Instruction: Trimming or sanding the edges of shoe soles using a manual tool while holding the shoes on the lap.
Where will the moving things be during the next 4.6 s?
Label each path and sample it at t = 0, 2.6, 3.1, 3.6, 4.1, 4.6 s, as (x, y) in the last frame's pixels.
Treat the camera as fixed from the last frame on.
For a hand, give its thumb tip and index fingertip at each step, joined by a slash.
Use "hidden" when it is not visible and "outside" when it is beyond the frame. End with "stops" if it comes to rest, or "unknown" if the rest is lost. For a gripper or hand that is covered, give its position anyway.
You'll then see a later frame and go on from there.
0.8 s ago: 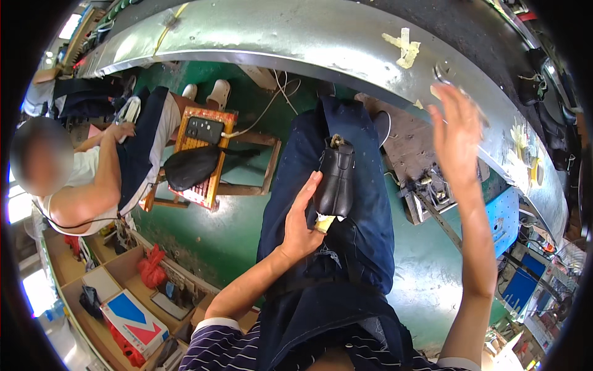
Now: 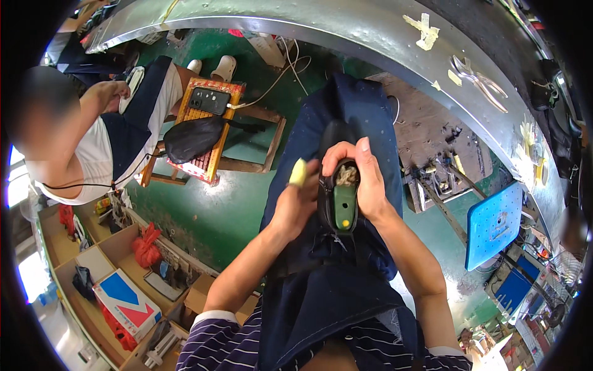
black ankle boot: (340, 181) outside stops
left hand: (302, 172)/(319, 163) (155, 265)/(114, 249) unknown

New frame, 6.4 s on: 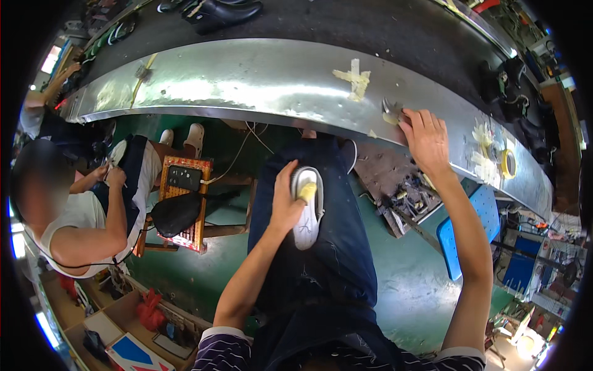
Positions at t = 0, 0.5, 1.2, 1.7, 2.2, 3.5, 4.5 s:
black ankle boot with white insole: (307, 207) (302, 217) (299, 213) (293, 216) (303, 217) (301, 217) (299, 221)
metal lasting pliers: (397, 113) (322, 215) (312, 205) (309, 218) (316, 204) (317, 198) (310, 240)
left hand: (303, 188)/(297, 161) (291, 201)/(293, 175) (287, 200)/(286, 176) (278, 161)/(297, 159) (289, 172)/(296, 159) (288, 197)/(296, 172) (285, 215)/(293, 193)
right hand: (403, 128)/(407, 114) (318, 216)/(309, 212) (305, 211)/(311, 214) (310, 229)/(319, 224) (312, 220)/(321, 215) (315, 216)/(323, 214) (325, 243)/(325, 237)

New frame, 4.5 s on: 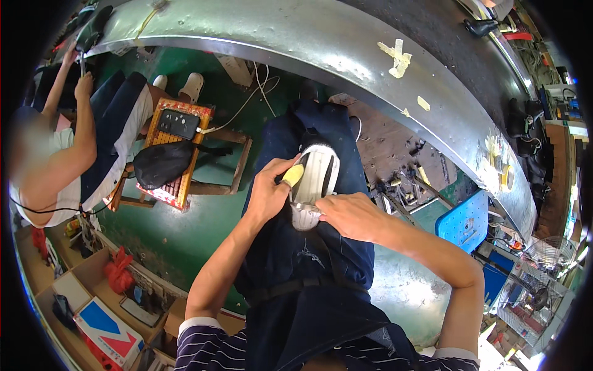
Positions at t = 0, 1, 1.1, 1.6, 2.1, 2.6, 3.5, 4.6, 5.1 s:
black ankle boot with white insole: (313, 185) (320, 183) (319, 183) (316, 182) (317, 180) (320, 182) (306, 183) (292, 218) (286, 174)
metal lasting pliers: (312, 209) (326, 214) (327, 213) (319, 213) (342, 198) (313, 185) (325, 176) (339, 148) (345, 163)
left hand: (286, 178)/(299, 156) (305, 180)/(322, 187) (306, 180)/(322, 187) (307, 184)/(315, 180) (303, 201)/(290, 171) (301, 215)/(290, 172) (289, 181)/(293, 144) (277, 234)/(287, 191) (258, 144)/(258, 130)
right hand: (327, 215)/(328, 208) (316, 211)/(322, 219) (319, 210)/(324, 220) (319, 226)/(336, 221) (336, 214)/(347, 221) (318, 195)/(331, 189) (320, 178)/(326, 185) (332, 156)/(338, 164) (336, 156)/(332, 159)

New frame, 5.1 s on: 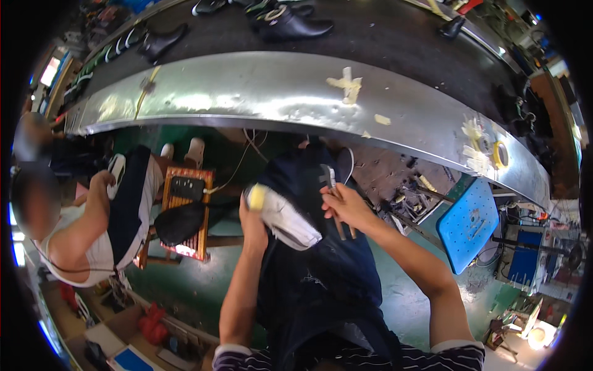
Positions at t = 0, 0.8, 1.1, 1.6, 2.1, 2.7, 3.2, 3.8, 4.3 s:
black ankle boot with white insole: (285, 218) (316, 216) (316, 212) (318, 210) (315, 210) (315, 211) (307, 214) (308, 217) (316, 209)
metal lasting pliers: (335, 197) (341, 230) (318, 216) (325, 206) (318, 219) (334, 225) (316, 237) (325, 249) (342, 228)
left hand: (256, 197)/(254, 185) (292, 205)/(299, 195) (296, 208)/(297, 190) (300, 206)/(297, 185) (303, 210)/(304, 194) (307, 211)/(296, 194) (298, 220)/(290, 199) (306, 233)/(287, 200) (312, 233)/(292, 200)
right hand: (324, 193)/(323, 195) (337, 233)/(337, 237) (323, 223)/(337, 221) (341, 217)/(344, 210) (318, 228)/(331, 225) (335, 237)/(344, 237) (320, 244)/(334, 241) (329, 249)/(337, 257) (344, 239)/(348, 243)

